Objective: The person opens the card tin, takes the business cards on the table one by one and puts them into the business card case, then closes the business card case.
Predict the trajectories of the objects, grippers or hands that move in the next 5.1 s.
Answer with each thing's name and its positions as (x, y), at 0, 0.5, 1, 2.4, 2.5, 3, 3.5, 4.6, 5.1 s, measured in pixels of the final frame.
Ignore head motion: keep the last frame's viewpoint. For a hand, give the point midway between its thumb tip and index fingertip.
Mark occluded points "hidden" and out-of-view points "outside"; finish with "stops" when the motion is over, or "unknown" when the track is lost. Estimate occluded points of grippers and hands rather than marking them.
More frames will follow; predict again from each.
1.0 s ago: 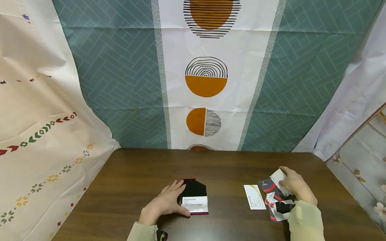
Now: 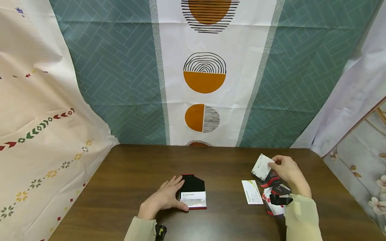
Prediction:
white business card with green leaf pattern: (263, 167) (252, 163) (245, 163) (224, 163) (223, 164) (217, 164) (207, 171) (193, 188) (193, 191)
right hand: (268, 165) (258, 155) (249, 155) (230, 159) (227, 159) (221, 162) (212, 167) (195, 182) (195, 185)

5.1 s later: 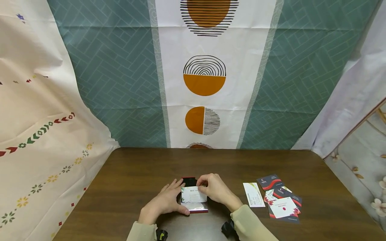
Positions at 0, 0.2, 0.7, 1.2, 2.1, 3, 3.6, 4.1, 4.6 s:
right hand: (196, 188) (196, 190) (197, 195) (197, 197) (213, 178) (262, 170) (271, 174) (272, 181) (272, 181)

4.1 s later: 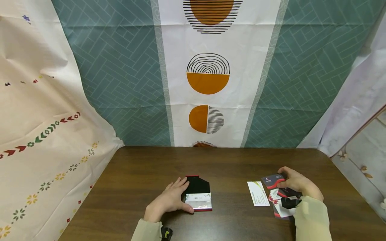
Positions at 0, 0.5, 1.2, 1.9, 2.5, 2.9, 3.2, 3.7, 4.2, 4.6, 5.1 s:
dark business card with red wave: (274, 181) (274, 181) (276, 180) (275, 181) (276, 175) (266, 169) (256, 169) (233, 173) (214, 175) (205, 181) (200, 185)
right hand: (277, 180) (277, 180) (277, 180) (281, 179) (282, 174) (270, 167) (260, 167) (238, 170) (218, 172) (208, 177) (203, 180)

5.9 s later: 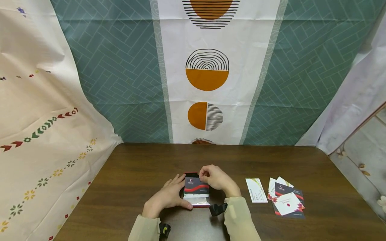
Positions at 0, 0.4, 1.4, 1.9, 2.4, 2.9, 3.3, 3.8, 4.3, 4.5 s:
dark business card with red wave: (197, 186) (197, 190) (196, 195) stops
right hand: (199, 180) (199, 184) (199, 191) (200, 191) (198, 184) (213, 175) (224, 177) (241, 184) (251, 189) (252, 188)

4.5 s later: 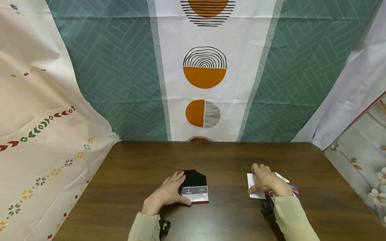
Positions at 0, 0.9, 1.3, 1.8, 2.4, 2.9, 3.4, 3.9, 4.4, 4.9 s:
white business card with yellow-green curve: (255, 186) (256, 185) (249, 179) (233, 176) (222, 176) (211, 176) (200, 179) (196, 182) (195, 183) (195, 186)
right hand: (249, 184) (251, 175) (246, 170) (237, 170) (226, 169) (217, 171) (206, 175) (202, 177) (202, 179) (200, 182)

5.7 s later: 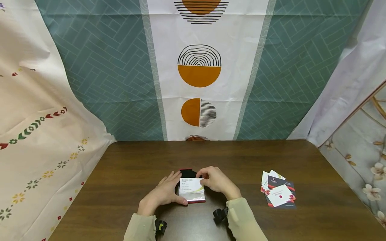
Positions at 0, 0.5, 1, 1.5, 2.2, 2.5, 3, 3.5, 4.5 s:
white business card with red flowers: (280, 195) (280, 195) (280, 195) (280, 195) (280, 195) (280, 195) (280, 195) (279, 196) (276, 188)
right hand: (197, 181) (197, 187) (197, 188) (198, 181) (237, 168) (251, 168) (267, 177) (280, 191) (283, 190)

